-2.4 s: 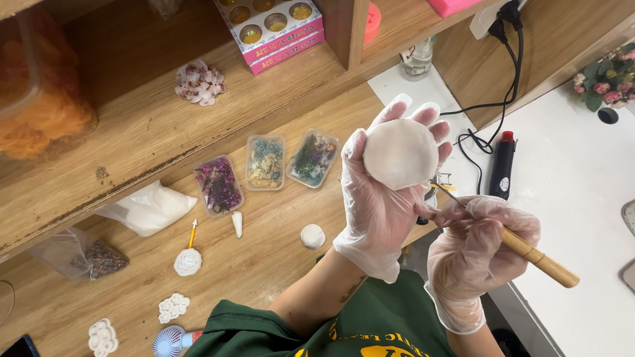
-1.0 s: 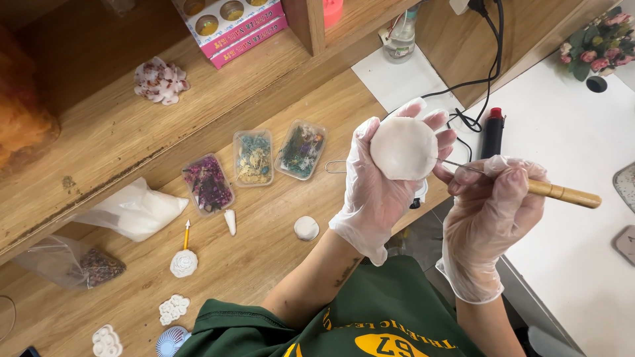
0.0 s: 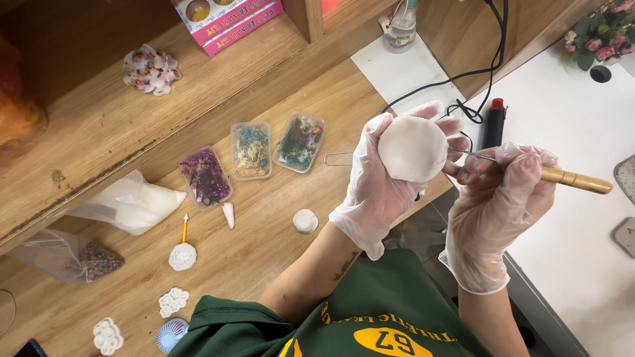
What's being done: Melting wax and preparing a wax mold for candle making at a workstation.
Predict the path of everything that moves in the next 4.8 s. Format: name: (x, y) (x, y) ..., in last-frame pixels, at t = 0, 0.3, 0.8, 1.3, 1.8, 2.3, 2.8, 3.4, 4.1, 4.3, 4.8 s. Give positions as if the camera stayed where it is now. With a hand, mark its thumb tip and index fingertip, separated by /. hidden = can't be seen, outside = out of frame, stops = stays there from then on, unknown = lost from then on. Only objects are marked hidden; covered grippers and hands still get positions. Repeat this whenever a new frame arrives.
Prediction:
round white silicone mold: (413, 149) (415, 153) (420, 158) (421, 154) (421, 159) (418, 161) (417, 161) (413, 151) (411, 150) (411, 150) (413, 155)
wooden-handled needle tool: (544, 174) (542, 169) (539, 161) (541, 159) (537, 158) (536, 162) (537, 159) (535, 146) (535, 151) (534, 150) (530, 146)
left hand: (386, 113)/(437, 111) (389, 116)/(442, 116) (393, 118)/(451, 129) (397, 119)/(444, 126) (399, 119)/(442, 130) (397, 120)/(444, 138) (399, 119)/(443, 142) (393, 116)/(433, 132) (391, 113)/(431, 135) (391, 113)/(431, 137) (397, 116)/(433, 142)
right hand: (532, 163)/(512, 169) (529, 157)/(511, 165) (522, 146)/(504, 153) (524, 148)/(506, 154) (520, 149)/(502, 153) (516, 151)/(503, 156) (514, 151)/(503, 156) (519, 135)/(501, 147) (515, 141)/(504, 149) (515, 139)/(502, 149) (513, 134)/(498, 147)

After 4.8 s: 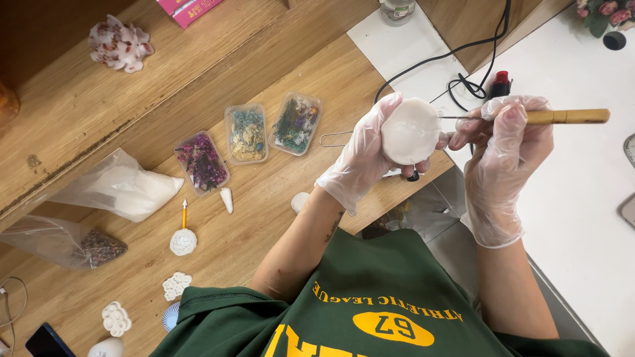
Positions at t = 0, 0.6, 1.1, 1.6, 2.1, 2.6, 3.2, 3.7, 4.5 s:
round white silicone mold: (411, 132) (411, 137) (416, 143) (418, 144) (416, 154) (414, 164) (416, 166) (407, 162) (404, 153)
wooden-handled needle tool: (537, 117) (535, 107) (534, 105) (531, 102) (523, 88) (502, 82) (483, 82) (489, 83) (488, 96)
left hand: (393, 90)/(432, 117) (401, 91)/(437, 126) (409, 96)/(443, 136) (409, 98)/(441, 135) (419, 110)/(442, 145) (421, 123)/(441, 169) (421, 122)/(442, 171) (414, 121)/(429, 163) (400, 116)/(418, 137)
right hand: (518, 105)/(501, 120) (519, 100)/(495, 114) (514, 100)/(488, 113) (508, 100)/(488, 111) (504, 83)/(490, 103) (467, 91)/(470, 99) (446, 106)/(446, 107) (451, 102)/(452, 113) (445, 110)/(455, 108)

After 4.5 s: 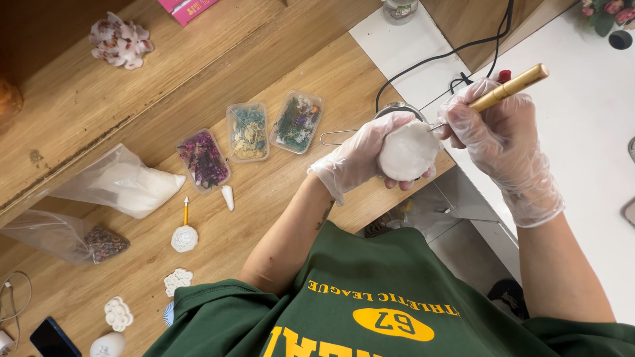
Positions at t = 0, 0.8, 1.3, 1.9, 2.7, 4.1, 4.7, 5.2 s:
round white silicone mold: (409, 152) (406, 141) (403, 137) (407, 137) (402, 133) (406, 134) (402, 125) (400, 116)
wooden-handled needle tool: (496, 95) (507, 92) (510, 90) (502, 100) (503, 102) (498, 111) (493, 121) (488, 129)
left hand: (405, 114)/(423, 136) (397, 104)/(425, 125) (389, 96)/(427, 113) (394, 98)/(431, 115) (380, 93)/(422, 108) (389, 96)/(425, 108) (379, 89)/(420, 92) (371, 86)/(409, 76)
right hand: (451, 108)/(462, 107) (462, 99)/(468, 105) (468, 94)/(475, 106) (457, 109)/(464, 114) (466, 108)/(474, 118) (469, 111)/(467, 112) (465, 118)/(463, 125) (462, 120)/(456, 128)

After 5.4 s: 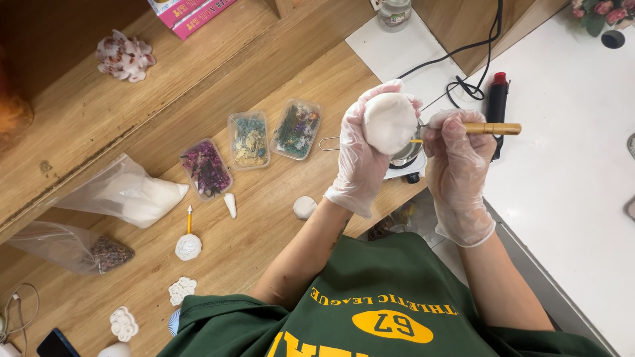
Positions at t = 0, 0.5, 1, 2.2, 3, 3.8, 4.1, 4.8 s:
round white silicone mold: (389, 123) (391, 123) (387, 121) (378, 118) (377, 118) (321, 146) (326, 153) (302, 177)
thin white wax petal: hidden hidden hidden hidden hidden (328, 135) (333, 144) (418, 144)
wooden-handled needle tool: (476, 129) (468, 131) (462, 135) (429, 183) (419, 189) (353, 166) (364, 155) (465, 149)
left hand: (363, 97)/(393, 86) (368, 98)/(396, 85) (358, 99)/(391, 84) (340, 104)/(370, 81) (340, 103)/(372, 80) (303, 133)/(326, 124) (303, 138)/(326, 128) (300, 168)/(295, 168)
right hand: (459, 122)/(454, 124) (447, 125)/(442, 126) (439, 131)/(433, 130) (405, 158)/(408, 165) (395, 162)/(403, 166) (335, 162)/(336, 151) (342, 155)/(343, 150) (448, 133)/(446, 143)

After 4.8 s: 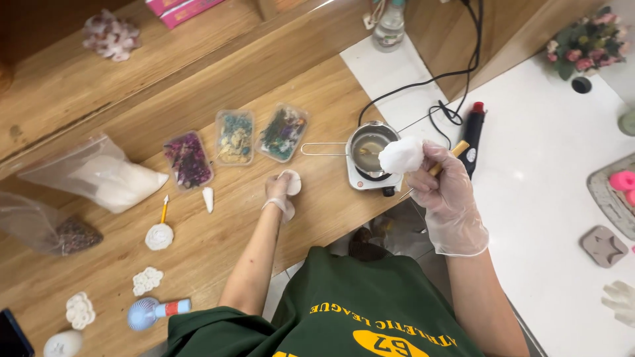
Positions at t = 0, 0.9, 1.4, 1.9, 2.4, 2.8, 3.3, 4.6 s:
round white silicone mold: (291, 182) (276, 196) stops
thin white wax petal: (401, 156) (325, 178) (258, 213) (164, 287) (105, 325) (85, 323) (166, 231) (311, 162)
wooden-handled needle tool: (443, 163) (395, 194) (340, 217) (330, 189) (294, 203) stops
white cone-shaped wax bud: (208, 199) (208, 199) (208, 199) (208, 199) (208, 199) (205, 210) (175, 225) (308, 172)
left hand: (290, 173)/(285, 173) (297, 163)/(324, 142) (226, 203)/(247, 178) (142, 287)/(149, 264) (70, 333)/(83, 303) (47, 329)/(59, 300) (133, 231)/(153, 199) (276, 189)/(297, 158)
right hand: (430, 147)/(428, 157) (371, 175)/(367, 165) (305, 213)/(312, 216) (324, 205)/(334, 187) (202, 220)/(226, 210) (198, 219)/(213, 220) (163, 244)/(178, 236) (314, 188)/(327, 172)

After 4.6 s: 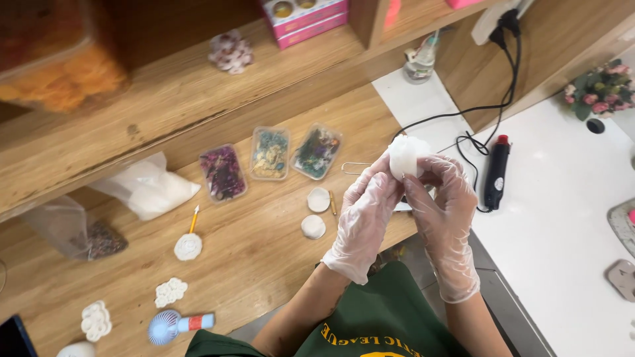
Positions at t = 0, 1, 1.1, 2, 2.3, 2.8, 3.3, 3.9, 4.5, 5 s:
thin white wax petal: (408, 155) (459, 132) (464, 130) (454, 129) (465, 135) (466, 139) (446, 131) (438, 131) (450, 159) (457, 168)
white cone-shaped wax bud: (403, 164) (456, 139) (461, 137) (450, 136) (462, 139) (461, 143) (444, 134) (438, 132) (451, 158) (456, 167)
left hand: (380, 176)/(394, 151) (449, 150)/(451, 128) (456, 147)/(457, 124) (452, 146)/(454, 136) (456, 157)/(456, 141) (452, 155)/(455, 140) (447, 140)/(448, 126) (463, 137)/(447, 119) (496, 160)/(488, 146) (498, 165)/(485, 158)
right hand: (405, 180)/(419, 165) (451, 153)/(463, 141) (452, 152)/(463, 141) (463, 153)/(460, 141) (477, 144)/(480, 119) (475, 146)/(485, 125) (445, 160)/(448, 152) (441, 156)/(451, 136) (469, 159)/(448, 144) (462, 161)/(448, 155)

